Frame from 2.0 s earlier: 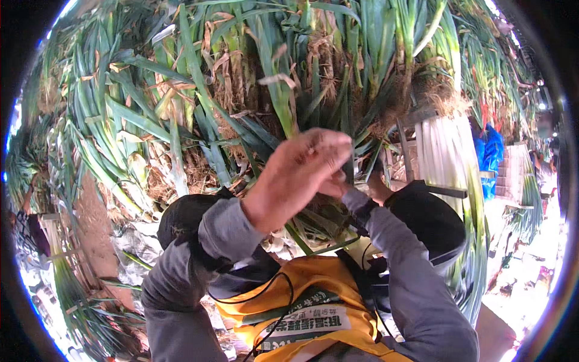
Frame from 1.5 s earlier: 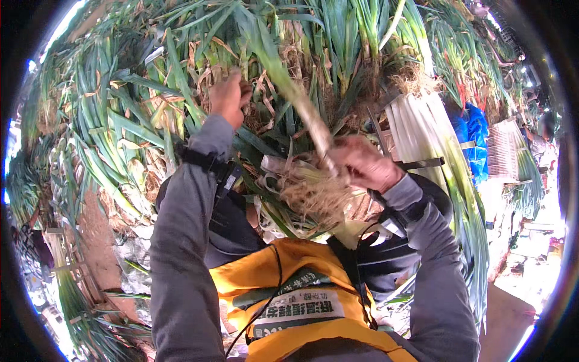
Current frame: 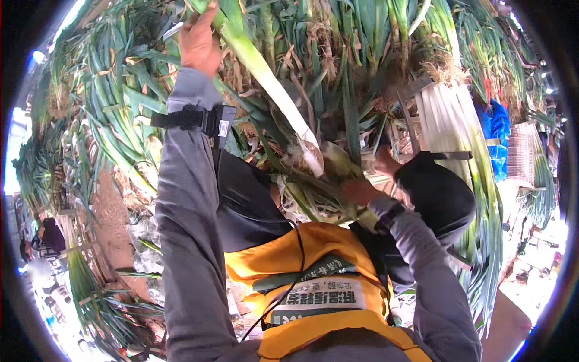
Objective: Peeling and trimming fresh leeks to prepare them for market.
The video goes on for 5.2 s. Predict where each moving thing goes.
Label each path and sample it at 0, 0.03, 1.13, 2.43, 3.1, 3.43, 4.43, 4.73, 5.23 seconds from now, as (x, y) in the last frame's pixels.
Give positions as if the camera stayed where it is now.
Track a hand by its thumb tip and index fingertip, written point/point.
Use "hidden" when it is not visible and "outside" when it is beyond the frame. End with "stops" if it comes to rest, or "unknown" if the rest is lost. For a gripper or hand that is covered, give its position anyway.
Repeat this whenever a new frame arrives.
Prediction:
long leek with white stalk: (249, 56) (274, 47) (299, 71) (234, 72) (254, 39) (288, 41) (312, 68) (323, 72) (240, 43)
left hand: outside outside outside (178, 29)/(186, 26) (229, 2)/(232, 1) outside outside outside outside
right hand: (351, 183)/(350, 178) (359, 189)/(356, 184) (350, 26)/(343, 43) (337, 153)/(329, 146) (339, 107)/(339, 93) (298, 16)/(294, 11) (322, 30)/(319, 21) (344, 38)/(336, 33) (353, 158)/(356, 153)

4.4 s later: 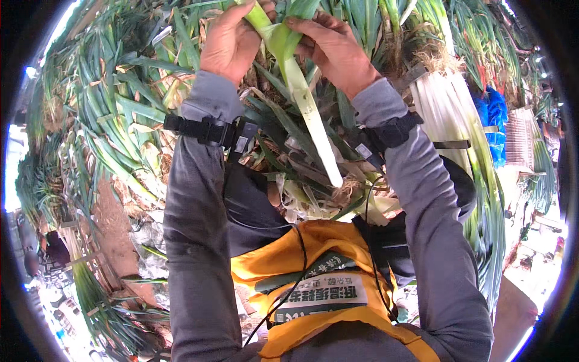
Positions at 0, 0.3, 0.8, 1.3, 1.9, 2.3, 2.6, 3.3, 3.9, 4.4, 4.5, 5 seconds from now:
long leek with white stalk: (289, 68) (300, 70) (214, 50) (212, 50) (205, 60) (207, 67) (207, 61) (208, 65) (210, 55) (222, 50) (221, 49) (213, 54)
left hand: (248, 1)/outside outside (168, 7)/(165, 3) (168, 11)/(163, 13) (134, 26)/(149, 20) (132, 33)/(144, 32) (135, 32)/(147, 29) (145, 21)/(158, 13) (142, 24)/(151, 18) (162, 12)/(177, 3) (161, 12)/(176, 3) (153, 17)/(159, 13)
right hand: (295, 28)/(292, 19) (317, 33)/(309, 29) (342, 153)/(346, 147) (277, 102)/(275, 97) (333, 114)/(324, 121) (319, 145)/(326, 123) (305, 134)/(308, 120) (310, 129)/(312, 120) (316, 168)/(310, 154) (286, 105)/(291, 93) (286, 106)/(289, 96) (306, 135)/(307, 128)

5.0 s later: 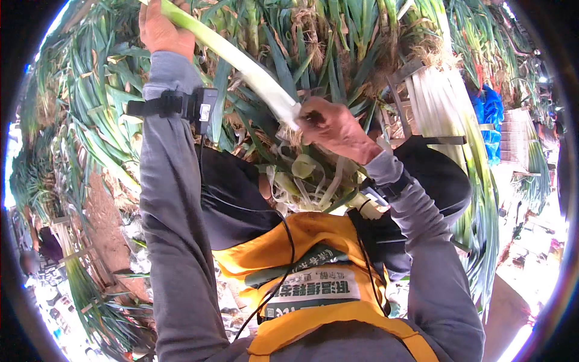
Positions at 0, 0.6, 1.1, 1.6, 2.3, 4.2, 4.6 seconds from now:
long leek with white stalk: (210, 38) (207, 35) (219, 22) (225, 28) (213, 31) (304, 23) hidden
left hand: (151, 1)/outside (149, 14)/(158, 9) outside outside outside (272, 6)/(267, 4) (298, 10)/(301, 10)
right hand: (302, 124)/(303, 117) (301, 103)/(309, 89) (314, 133)/(316, 122) (293, 88)/(291, 79) (351, 78)/(341, 83) (328, 24)/(320, 12) unknown

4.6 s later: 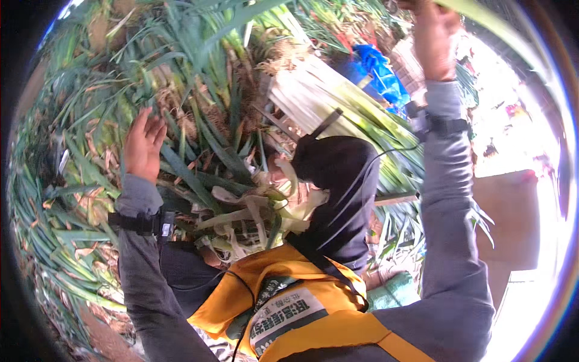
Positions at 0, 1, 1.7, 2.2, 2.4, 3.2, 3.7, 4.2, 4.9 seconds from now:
long leek with white stalk: (470, 11) (371, 110) (373, 111) (340, 95) stops
loose green leek leaf: hidden hidden hidden hidden hidden (138, 197) (129, 228) hidden hidden
left hand: (142, 111)/(147, 107) (202, 118)/(208, 119) (216, 127)/(221, 127) (226, 129)/(232, 130) (234, 133)/(243, 137) (153, 182)/(174, 172) (139, 188)/(153, 170) (154, 179)/(171, 164) (163, 168)/(179, 161)
right hand: outside (382, 129)/(389, 123) (382, 127)/(381, 123) (384, 132)/(381, 132) (386, 121)/(382, 113) (126, 169)/(126, 163) (156, 237)/(155, 233) (132, 179)/(144, 171) (168, 148)/(166, 147)

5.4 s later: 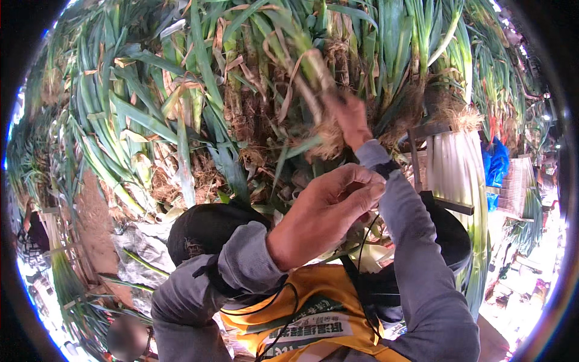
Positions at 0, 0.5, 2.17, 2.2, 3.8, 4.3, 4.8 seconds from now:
small bunch of unpeeled leeks: (300, 56) (324, 53) (337, 74) (339, 70) (335, 84) stops
left hand: (380, 189)/(383, 186) (385, 209)/(390, 206) (394, 181)/(390, 187) (390, 178)/(386, 185) (279, 179)/(275, 169) (289, 226)/(290, 215) (204, 256)/(200, 244)
right hand: (328, 97)/(327, 94) (349, 92)/(360, 85) (364, 96)/(360, 95) (358, 97)/(355, 96) (534, 198)/(527, 176) (388, 278)/(391, 273) (371, 218)/(371, 215)

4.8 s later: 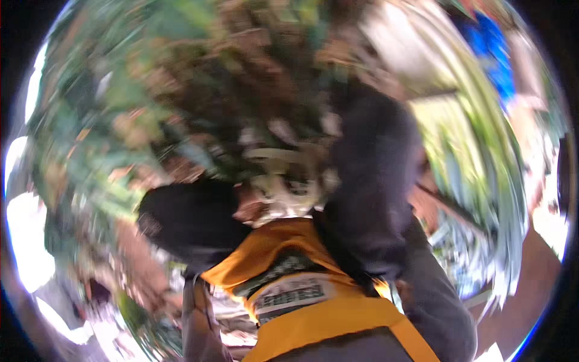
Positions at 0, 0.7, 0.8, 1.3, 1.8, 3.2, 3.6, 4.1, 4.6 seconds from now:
large bunch of unpeeled leeks: (117, 225) (125, 224) (129, 217) (125, 217) (123, 211) (125, 193) (120, 194) (128, 203) (128, 203)
long knife with red handle: hidden hidden hidden (406, 192) (450, 124) (144, 166) (197, 160) (152, 8) (438, 74)
left hand: (217, 253)/(208, 244) (173, 229)/(164, 229) (176, 222)/(164, 221) (170, 224)/(169, 228) (158, 208)/(160, 214) (135, 186)/(133, 185) (128, 190)/(130, 187) (149, 249)/(151, 254) (206, 102)/(209, 108)
right hand: (352, 142)/(354, 140) (382, 186)/(367, 180) (393, 171)/(376, 166) (427, 194)/(405, 183) (482, 169)/(461, 116) (189, 170)/(188, 159) (227, 149)/(228, 152) (324, 11)/outside (454, 198)/(465, 184)

